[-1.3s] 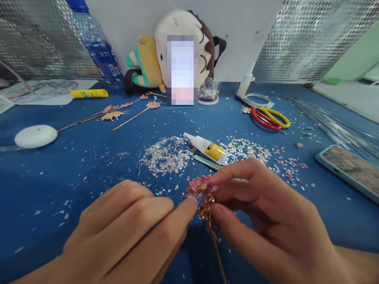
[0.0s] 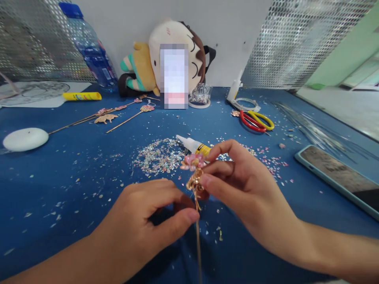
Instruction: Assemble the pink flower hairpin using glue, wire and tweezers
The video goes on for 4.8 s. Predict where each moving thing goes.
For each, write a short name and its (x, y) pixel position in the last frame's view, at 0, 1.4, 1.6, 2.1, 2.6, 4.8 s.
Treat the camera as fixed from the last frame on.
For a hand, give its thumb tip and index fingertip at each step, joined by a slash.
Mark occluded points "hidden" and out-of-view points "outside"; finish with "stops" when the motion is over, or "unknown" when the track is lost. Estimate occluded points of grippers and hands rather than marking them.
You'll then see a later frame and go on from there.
pink flower hairpin with gold stem: (195, 183) (140, 135) (148, 141) (161, 154) (157, 149) (146, 145)
short thin silver wire: hidden (186, 189) (184, 188) (182, 199) (183, 190) hidden
left hand: (183, 199)/(191, 219) (157, 159)/(143, 181) (159, 154)/(149, 179) (170, 196)/(148, 201) (169, 189)/(147, 194) (179, 158)/(141, 184)
right hand: (191, 186)/(210, 169) (193, 173)/(199, 182) (200, 165)/(204, 186) (208, 182)/(193, 205) (205, 181)/(192, 190) (161, 172)/(159, 183)

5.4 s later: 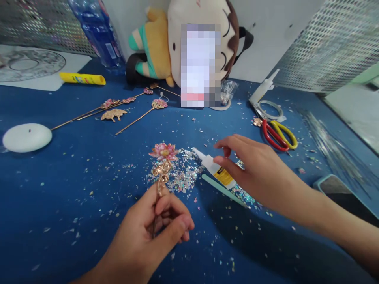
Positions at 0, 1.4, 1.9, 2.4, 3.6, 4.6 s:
pink flower hairpin with gold stem: (161, 171) (170, 143) (219, 113) (222, 114) (225, 115) (226, 115)
white glue bottle with yellow label: (216, 168) (216, 168) (221, 158) (222, 159) (227, 159) (233, 158)
left hand: (202, 206)/(171, 207) (198, 185)/(167, 194) (234, 158)/(213, 151) (236, 154)/(217, 150) (236, 155)/(217, 151) (237, 155)/(221, 151)
right hand: (217, 161)/(212, 157) (268, 144)/(248, 142) (301, 142)/(262, 143) (279, 146)/(253, 149) (268, 145)/(260, 153) (270, 150)/(256, 154)

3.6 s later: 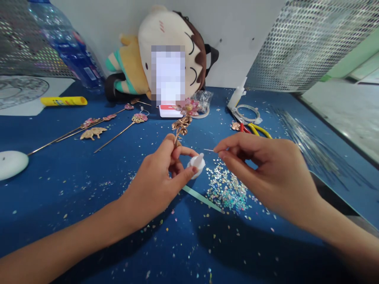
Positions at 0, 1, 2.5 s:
pink flower hairpin with gold stem: (181, 127) (182, 127) (171, 144)
white glue bottle with yellow label: (197, 166) (197, 166) (194, 175)
short thin silver wire: (210, 150) (209, 155) (218, 172)
left hand: (197, 163)/(176, 161) (198, 162)/(179, 161) (166, 162)/(163, 188)
right hand: (222, 151)/(216, 159) (226, 156)/(214, 160) (219, 179)/(227, 184)

